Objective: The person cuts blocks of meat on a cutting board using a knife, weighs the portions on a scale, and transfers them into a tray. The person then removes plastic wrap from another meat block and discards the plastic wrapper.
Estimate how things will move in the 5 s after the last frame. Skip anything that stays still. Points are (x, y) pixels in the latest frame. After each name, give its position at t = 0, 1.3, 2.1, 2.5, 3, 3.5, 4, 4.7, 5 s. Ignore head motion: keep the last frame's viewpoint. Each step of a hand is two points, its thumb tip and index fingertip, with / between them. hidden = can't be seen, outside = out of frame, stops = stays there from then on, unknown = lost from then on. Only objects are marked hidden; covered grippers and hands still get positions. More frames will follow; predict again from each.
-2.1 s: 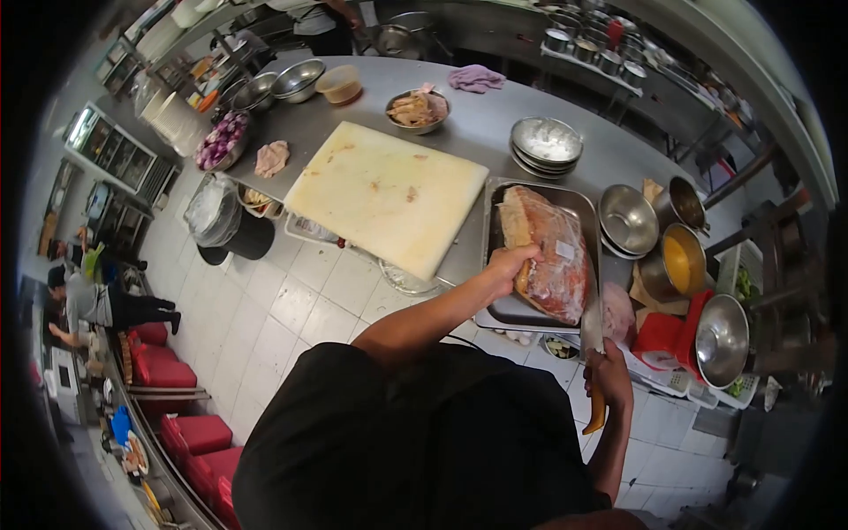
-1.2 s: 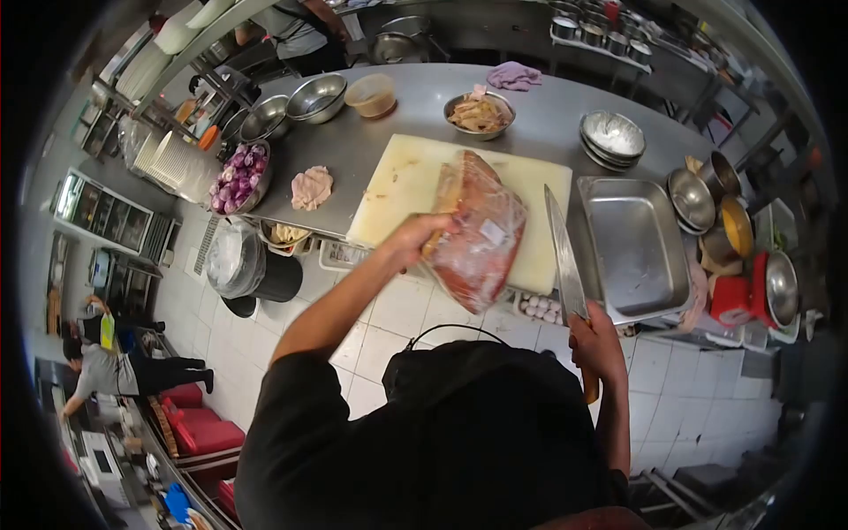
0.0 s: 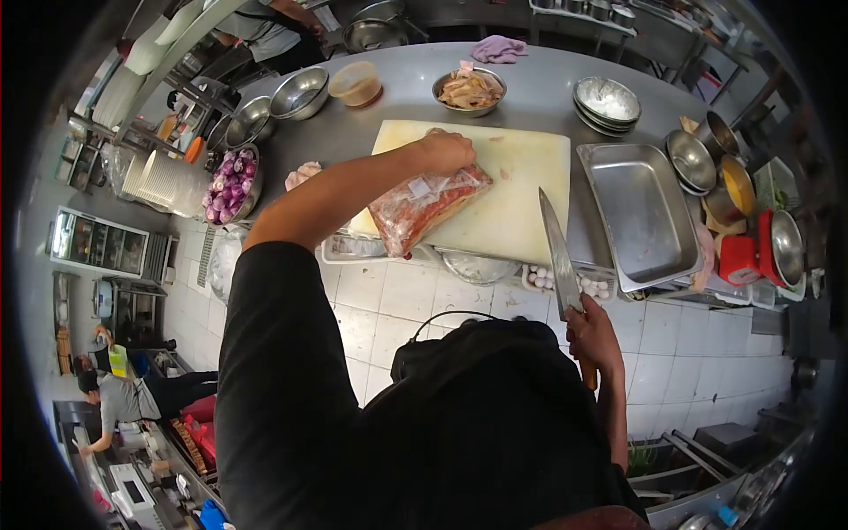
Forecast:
large meat block: (424, 203) (434, 199) (421, 185) (425, 191) (425, 191) (425, 191) (425, 191) (370, 195) (396, 170)
yellow-handled knife: (566, 285) (451, 219) (433, 306) (442, 297) (479, 310) (523, 324) (516, 267) (477, 260) (477, 270)
clear plastic wrap: (421, 196) (423, 195) (395, 192) (407, 237) (415, 232) (420, 246) (425, 225) (354, 205) (373, 183)
left hand: (451, 161)/(457, 160) (434, 167)/(452, 159) (383, 240)/(391, 238) (375, 276)/(373, 270) (406, 245)/(417, 255) (408, 258)/(420, 257) (420, 254)/(418, 249) (318, 218)/(318, 226) (358, 163)/(353, 175)
right hand: (569, 306)/(570, 312) (450, 219)/(451, 225) (426, 326)/(427, 335) (439, 317)/(442, 326) (480, 331)/(482, 339) (520, 343)/(520, 352) (515, 280)/(520, 286) (482, 275)/(491, 268) (476, 287)/(481, 289)

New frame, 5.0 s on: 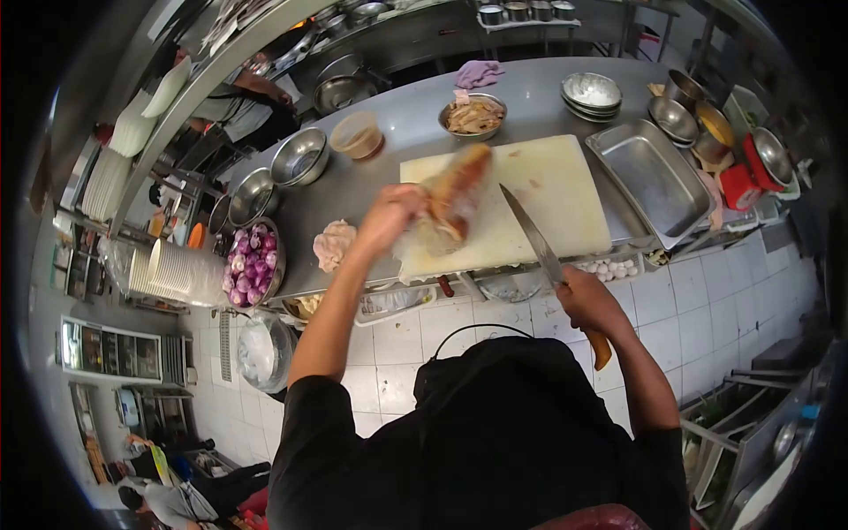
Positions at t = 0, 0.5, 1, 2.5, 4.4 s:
large meat block: (456, 196) (515, 230) (505, 212) (449, 227) (453, 219)
yellow-handled knife: (553, 270) (600, 312) (595, 315) (525, 280) (606, 364)
clear plastic wrap: (441, 212) (500, 202) (501, 180) (438, 234) (365, 129)
left hand: (421, 196)/(419, 209) (524, 145)/(524, 148) (515, 106)/(518, 112) (402, 262)/(393, 238) (280, 101)/(285, 106)
right hand: (558, 286)/(561, 287) (599, 321)/(600, 327) (596, 330)/(597, 337) (524, 289)/(527, 295) (609, 377)/(609, 385)

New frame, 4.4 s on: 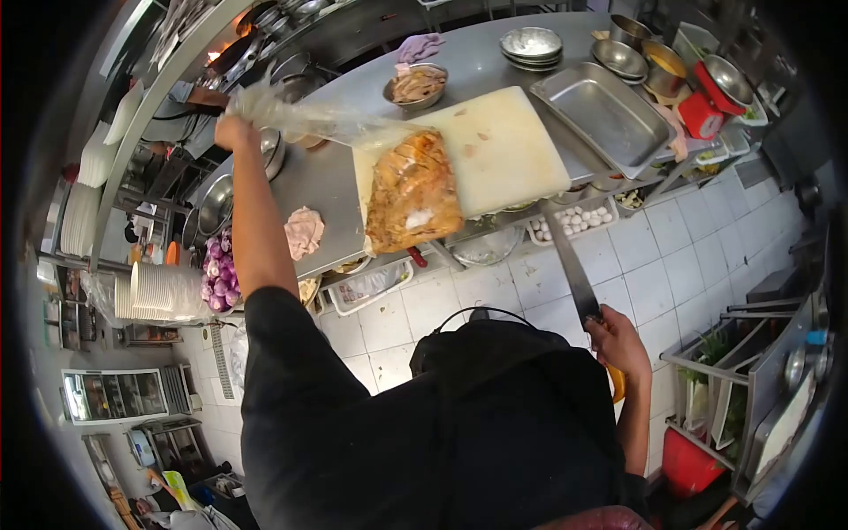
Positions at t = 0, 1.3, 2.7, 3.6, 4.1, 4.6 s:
large meat block: (413, 189) (411, 191) (381, 174) stops
yellow-handled knife: (586, 302) (517, 251) (693, 353) (737, 361) (776, 341) (783, 278)
clear plastic wrap: (315, 119) (331, 200) (697, 95) (766, 273) (798, 196) hidden
left hand: (231, 107)/(236, 111) (319, 184)/(321, 186) (705, 42)/(707, 45) (777, 263)/(776, 257) (810, 183)/(800, 168) (759, 194)/(747, 195)
right hand: (592, 315)/(594, 324) (524, 262)/(533, 273) (689, 362)/(686, 369) (736, 360)/(733, 363) (776, 335)/(775, 339) (782, 284)/(781, 289)

